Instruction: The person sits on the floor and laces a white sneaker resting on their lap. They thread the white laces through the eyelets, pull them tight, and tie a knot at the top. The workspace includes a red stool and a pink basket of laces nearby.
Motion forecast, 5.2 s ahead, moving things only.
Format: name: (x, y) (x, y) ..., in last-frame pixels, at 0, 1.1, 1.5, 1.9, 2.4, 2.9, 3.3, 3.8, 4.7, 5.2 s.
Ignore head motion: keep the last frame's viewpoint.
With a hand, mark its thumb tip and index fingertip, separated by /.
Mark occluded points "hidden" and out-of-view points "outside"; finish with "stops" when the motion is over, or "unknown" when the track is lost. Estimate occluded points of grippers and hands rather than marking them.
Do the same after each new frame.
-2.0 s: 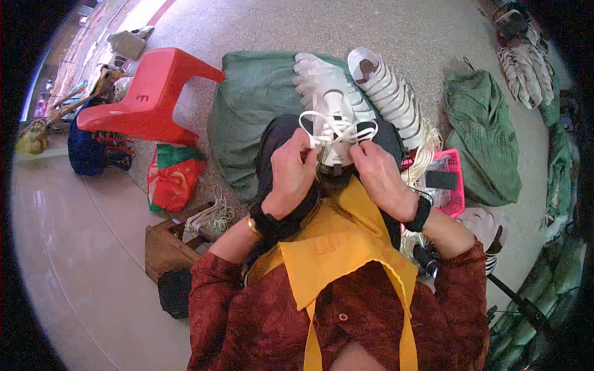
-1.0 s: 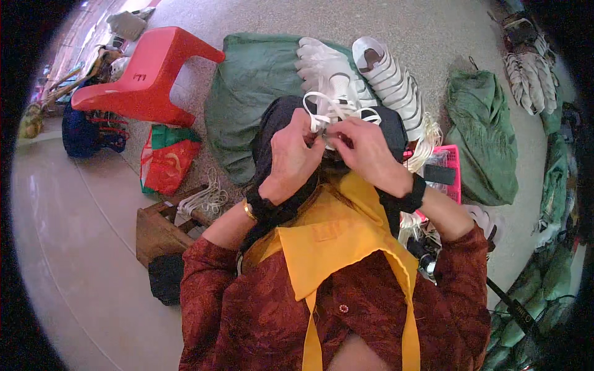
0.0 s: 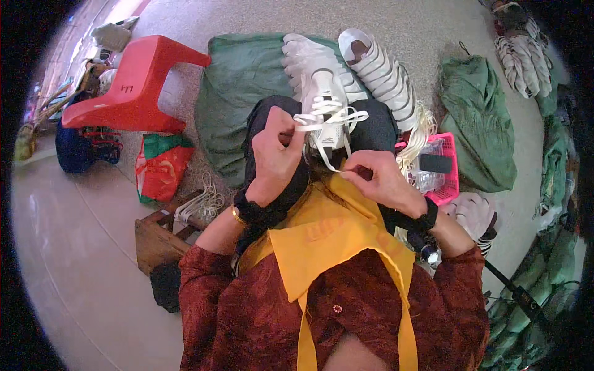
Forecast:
white sneaker upper: (327, 113) (296, 118) (288, 114) (278, 93) outside outside outside outside (313, 89) (318, 102)
white shoelace: (329, 119) (266, 96) (255, 95) (237, 64) hidden hidden hidden hidden (282, 80) (315, 92)
white sneaker upper: hidden (336, 109) (326, 101) (327, 114) (319, 111) (352, 108) (347, 120) (327, 121) (458, 94) (376, 101)
left hand: (303, 124)/(292, 125) (291, 162)/(282, 150) (284, 156)/(275, 144) (273, 134)/(263, 116) (198, 11)/outside outside outside unknown
right hand: (347, 174)/(350, 171) (353, 155)/(350, 145) (345, 149)/(337, 141) (336, 156)/(334, 139) (365, 157)/(363, 140) (381, 154)/(384, 142) (386, 168)/(381, 152) (377, 166)/(365, 154) (484, 142)/(477, 130) (391, 157)/(401, 142)

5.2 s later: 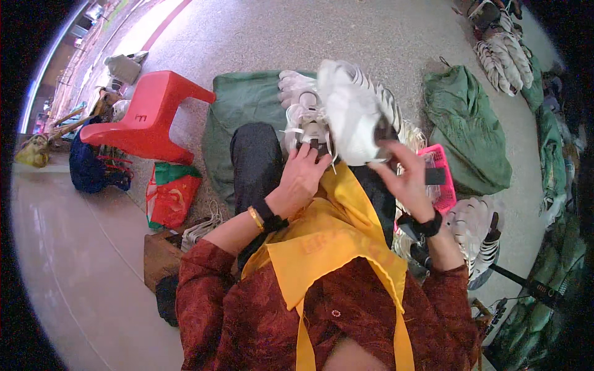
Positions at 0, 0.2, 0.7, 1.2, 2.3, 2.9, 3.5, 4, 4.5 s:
white sneaker upper: (354, 116) (324, 130) (318, 133) (318, 132) (311, 131) (313, 131) (309, 131) (306, 130) (302, 135)
left hand: (317, 171)/(326, 157) (323, 170)/(333, 150) (297, 154)/(291, 139) (303, 161)/(298, 144) (307, 156)/(305, 145) (312, 158)/(312, 146) (308, 162)/(305, 146) (300, 160)/(298, 148) (299, 161)/(295, 149)
right hand: (373, 163)/(380, 149) (349, 177)/(352, 159) (333, 174)/(333, 162) (324, 185)/(325, 175) (319, 164)/(314, 153) (335, 153)/(334, 131) (331, 155)/(328, 139) (337, 161)/(334, 146) (420, 216)/(418, 216)

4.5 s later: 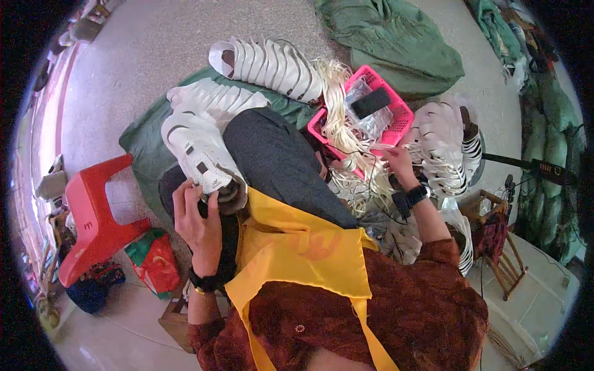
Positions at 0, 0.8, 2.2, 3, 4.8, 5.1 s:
white shoelace: (379, 148) (347, 94) (280, 162) (280, 153) (218, 135) (211, 140)
left hand: (212, 194)/(200, 187) (208, 198)/(197, 196) (222, 209)/(216, 213) (229, 199)/(225, 201) (201, 151)/(188, 158) (201, 151)/(189, 156)
right hand: (382, 152)/(380, 151) (350, 101)/(349, 103) (343, 127)/(337, 125) (346, 98)/(345, 91) (217, 136)/(222, 131) (214, 137)/(220, 133)

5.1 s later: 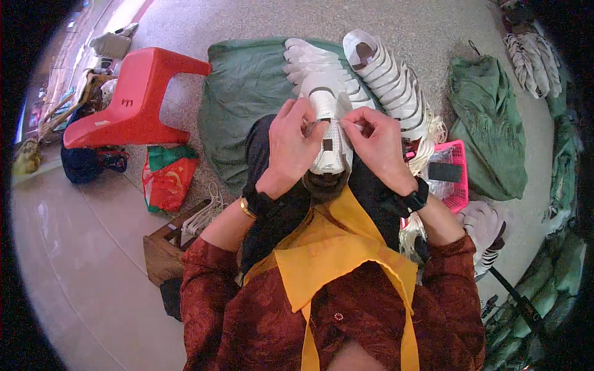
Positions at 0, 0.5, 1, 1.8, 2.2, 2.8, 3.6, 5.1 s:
white shoelace: (340, 122) (335, 120) (334, 119) (326, 121) (326, 119) (315, 121) (320, 120) (325, 116)
left hand: (322, 123)/(310, 119) (323, 123)/(309, 121) (323, 122)/(310, 120) (315, 127)/(310, 121) (316, 123)/(315, 117) (251, 138)/(249, 136) (258, 134)/(253, 133) (112, 191)/(110, 191)
right hand: (345, 122)/(350, 121) (345, 120)/(348, 120) (345, 120)/(348, 119) (338, 121)/(340, 117) (334, 123)/(337, 114) (365, 122)/(362, 114) (383, 153)/(381, 151) (496, 184)/(495, 179)

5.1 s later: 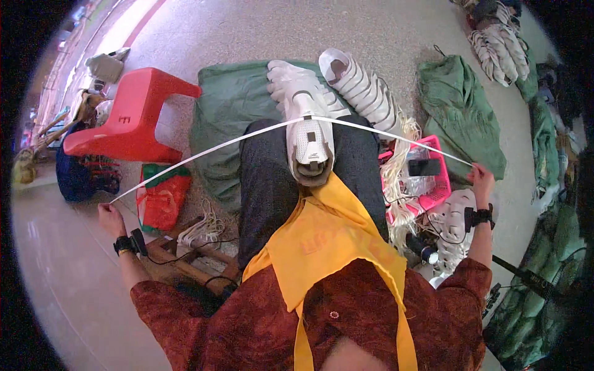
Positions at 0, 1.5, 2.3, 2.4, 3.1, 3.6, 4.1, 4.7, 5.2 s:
left hand: (108, 203)/(107, 204) (197, 197)/(195, 201) (276, 145)/(273, 146) (281, 137)/(279, 136) (287, 128)/(284, 129) (288, 126)/(286, 127) (289, 121)/(287, 123) (293, 118)/(289, 118) (296, 118)/(291, 118)
right hand: (475, 167)/(474, 163) (426, 167)/(419, 167) (330, 110)/(329, 108) (329, 112)/(329, 111) (327, 112)/(330, 113) stops

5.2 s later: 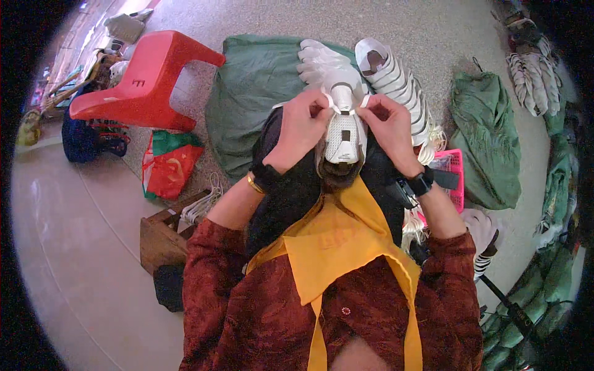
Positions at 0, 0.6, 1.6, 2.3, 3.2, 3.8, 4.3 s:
white sneaker upper: (343, 134) (343, 133) (345, 133) (341, 130) (342, 130) (348, 133) (350, 108)
white shoelace: (343, 112) (346, 112) (346, 114) (341, 116) (338, 107) (387, 160) (394, 139)
left hand: (329, 110)/(324, 108) (339, 114)/(325, 108) (349, 119)/(331, 106) (329, 122)/(330, 103) (330, 117)/(329, 106) (355, 141)/(360, 129) (381, 141)/(377, 143)
right hand: (359, 109)/(366, 110) (357, 125)/(362, 108) (362, 123)/(362, 116) (350, 136)/(352, 130) (341, 118)/(345, 115) (413, 190)/(419, 191) (420, 128)/(412, 116)

